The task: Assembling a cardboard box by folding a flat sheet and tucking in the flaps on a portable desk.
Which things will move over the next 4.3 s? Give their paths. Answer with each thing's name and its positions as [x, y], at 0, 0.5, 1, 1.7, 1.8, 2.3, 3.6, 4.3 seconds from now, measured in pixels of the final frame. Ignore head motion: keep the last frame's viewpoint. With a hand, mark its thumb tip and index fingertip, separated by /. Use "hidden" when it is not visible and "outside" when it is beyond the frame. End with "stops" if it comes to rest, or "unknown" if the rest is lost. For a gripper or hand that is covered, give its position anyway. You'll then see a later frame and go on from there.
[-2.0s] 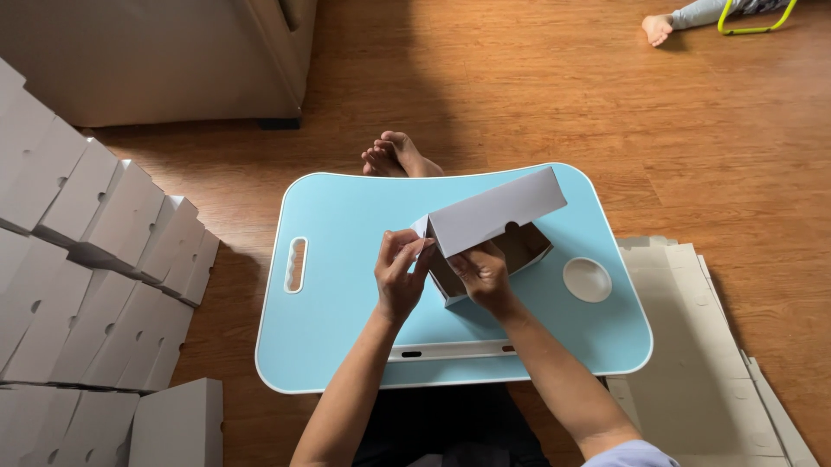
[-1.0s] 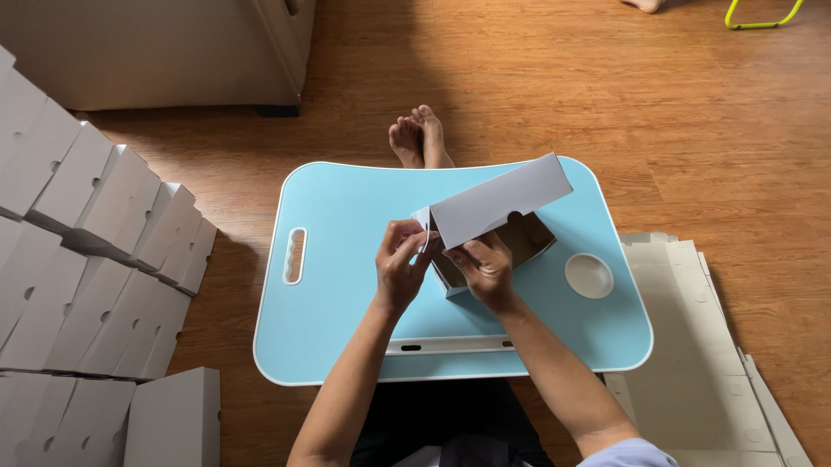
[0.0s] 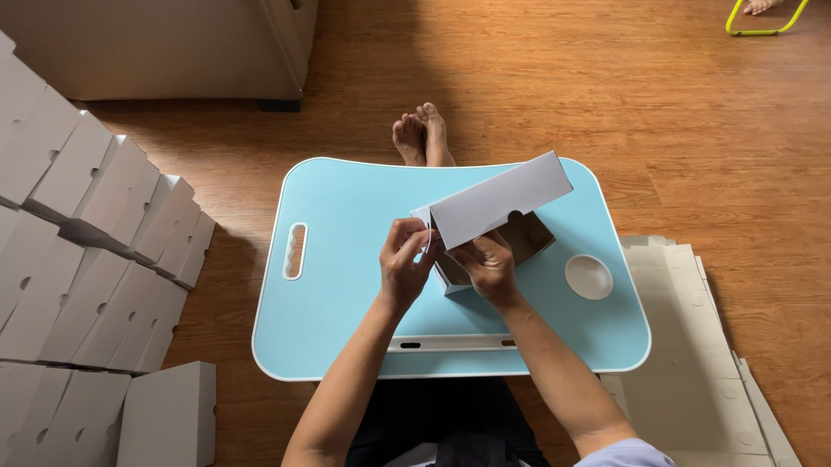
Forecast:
white cardboard box with hinged lid: [493, 224] [494, 226] [493, 230] [486, 252] [483, 253] [473, 244] stops
left hand: [440, 234]/[439, 234] [438, 236]/[434, 238] [457, 249]/[445, 244] [411, 229]/[405, 242] [409, 230]/[403, 244] [407, 230]/[402, 236] [426, 247]/[405, 192] [417, 235]/[408, 204]
right hand: [446, 253]/[448, 243] [447, 256]/[449, 248] [452, 256]/[459, 266] [521, 264]/[518, 253] [535, 275]/[531, 266] [505, 250]/[522, 189] [530, 225]/[525, 190] [528, 218]/[527, 241]

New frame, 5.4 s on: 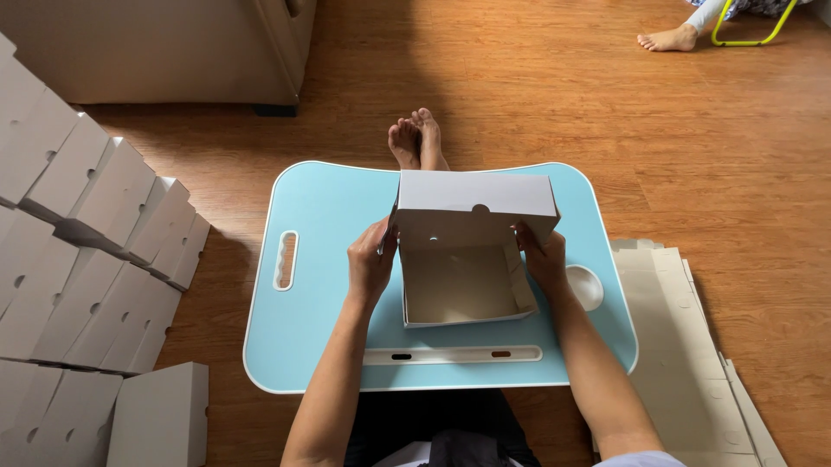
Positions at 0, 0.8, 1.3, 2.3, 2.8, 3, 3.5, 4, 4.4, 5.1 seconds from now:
white cardboard box with hinged lid: [473, 249] [459, 259] [458, 267] [454, 279] [451, 281] [447, 280] [435, 279] [447, 282] stops
left hand: [394, 229]/[399, 213] [388, 240]/[400, 206] [364, 242]/[384, 203] [426, 287]/[423, 253] [437, 327]/[431, 277] [436, 324]/[426, 280] [462, 321]/[483, 284] [498, 325]/[505, 288] [499, 323]/[504, 288] [513, 311]/[513, 279]
right hand: [520, 225]/[513, 239] [498, 249]/[494, 210] [539, 239]/[519, 196] [511, 292]/[496, 263] [478, 335]/[524, 275] [488, 336]/[525, 291] [505, 331]/[508, 323] [511, 334]/[514, 322] [511, 336]/[510, 323] [517, 332]/[515, 316]

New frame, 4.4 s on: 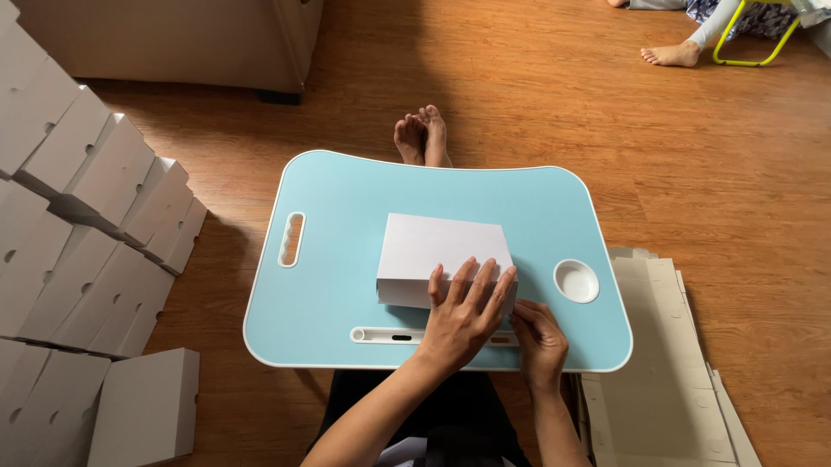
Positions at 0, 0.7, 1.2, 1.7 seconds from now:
left hand: [500, 304]/[509, 268] [514, 293]/[518, 261] [506, 293]/[525, 263] [497, 298]/[524, 273]

